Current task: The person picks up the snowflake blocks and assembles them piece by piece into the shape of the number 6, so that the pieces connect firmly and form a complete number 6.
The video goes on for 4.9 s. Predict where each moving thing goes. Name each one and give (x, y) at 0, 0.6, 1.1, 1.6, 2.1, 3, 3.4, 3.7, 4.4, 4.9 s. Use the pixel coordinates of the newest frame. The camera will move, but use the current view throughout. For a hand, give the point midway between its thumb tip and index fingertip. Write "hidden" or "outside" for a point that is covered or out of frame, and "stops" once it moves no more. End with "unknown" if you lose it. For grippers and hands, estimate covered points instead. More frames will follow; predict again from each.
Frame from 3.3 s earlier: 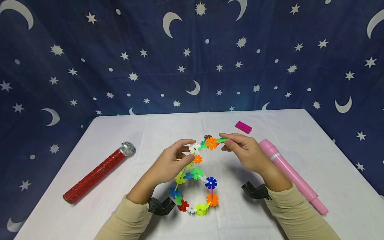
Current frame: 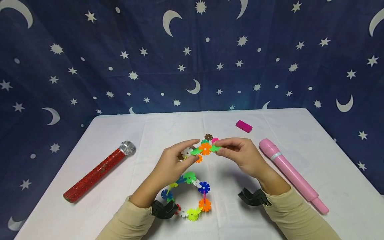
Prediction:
multicolored snowflake block chain: (190, 178) (187, 178) (187, 179) (188, 181) (189, 181) (185, 178) (183, 177) (182, 178) (183, 180) (183, 181)
orange snowflake block: (199, 159) (199, 159) (199, 159) (199, 159) (199, 159) (208, 163) (211, 161) (212, 144) (210, 143) (208, 144)
left hand: (200, 150) (200, 150) (201, 151) (201, 152) (198, 146) (192, 142) (189, 142) (189, 144) (195, 150) (195, 150)
right hand: (218, 150) (215, 152) (213, 151) (213, 152) (212, 148) (207, 166) (210, 162) (213, 146) (212, 143) (210, 145)

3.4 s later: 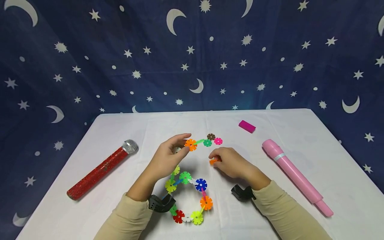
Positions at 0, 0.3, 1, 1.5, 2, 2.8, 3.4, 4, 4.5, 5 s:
multicolored snowflake block chain: (185, 177) (184, 178) (185, 180) (186, 181) (189, 180) (194, 182) (200, 172) (197, 176) (201, 184) (199, 186)
orange snowflake block: (214, 161) (215, 144) (213, 144) (211, 145) (205, 136) (207, 140) (187, 126) (196, 134) (203, 140) (202, 143)
pink snowflake block: (218, 141) (218, 141) (218, 141) (218, 141) (218, 141) (222, 152) (225, 154) (221, 145) (216, 141) (214, 142)
left hand: (192, 142) (192, 144) (198, 150) (198, 150) (193, 144) (197, 149) (186, 135) (192, 139) (199, 145) (200, 147)
right hand: (212, 162) (216, 146) (215, 144) (213, 145) (223, 145) (224, 152) (226, 156) (223, 148) (220, 143) (218, 144)

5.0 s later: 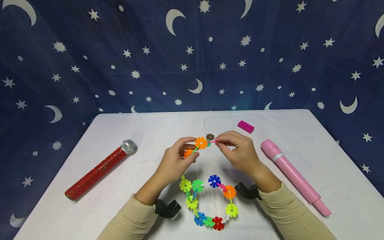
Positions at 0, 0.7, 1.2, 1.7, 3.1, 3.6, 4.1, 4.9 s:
multicolored snowflake block chain: (198, 186) (197, 188) (191, 187) stops
orange snowflake block: (201, 143) (200, 145) (199, 146) (192, 143) (191, 143) (192, 144) (192, 144) (194, 146)
pink snowflake block: (213, 141) (210, 145) (208, 148) (200, 142) (200, 142) (201, 143) (201, 144) (203, 146)
green snowflake block: (208, 144) (208, 144) (208, 144) (208, 144) (212, 154) (211, 159) (213, 148) (210, 147)
left hand: (199, 147) (198, 149) (197, 149) (191, 146) (191, 144) (192, 145) stops
right hand: (217, 144) (215, 146) (212, 148) (212, 149) (214, 156) (212, 159) (214, 147) (213, 145)

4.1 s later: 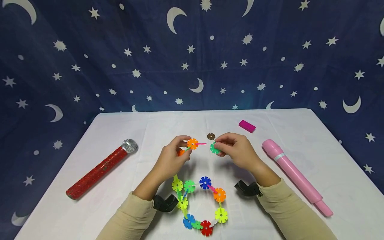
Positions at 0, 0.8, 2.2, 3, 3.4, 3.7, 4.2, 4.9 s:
green snowflake block: (215, 148) (212, 147) (204, 141) (205, 143) (205, 143) stops
brown snowflake block: (211, 137) (211, 137) (211, 137) (213, 138) (220, 150) (222, 150) (219, 152) (217, 146)
right hand: (215, 147) (214, 145) (214, 142) (214, 145) (222, 154) (223, 151) (222, 154) (222, 148)

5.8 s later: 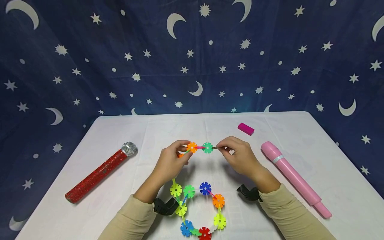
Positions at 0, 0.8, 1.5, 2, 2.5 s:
orange snowflake block: (192, 147) (194, 150) (194, 148) (200, 150) (198, 155)
pink snowflake block: (200, 147) (202, 149) (202, 148) (207, 150) (205, 154)
green snowflake block: (208, 147) (209, 149) (208, 149) (214, 150) (211, 154)
left hand: (193, 149) (193, 152) (194, 150) (192, 156) (190, 162)

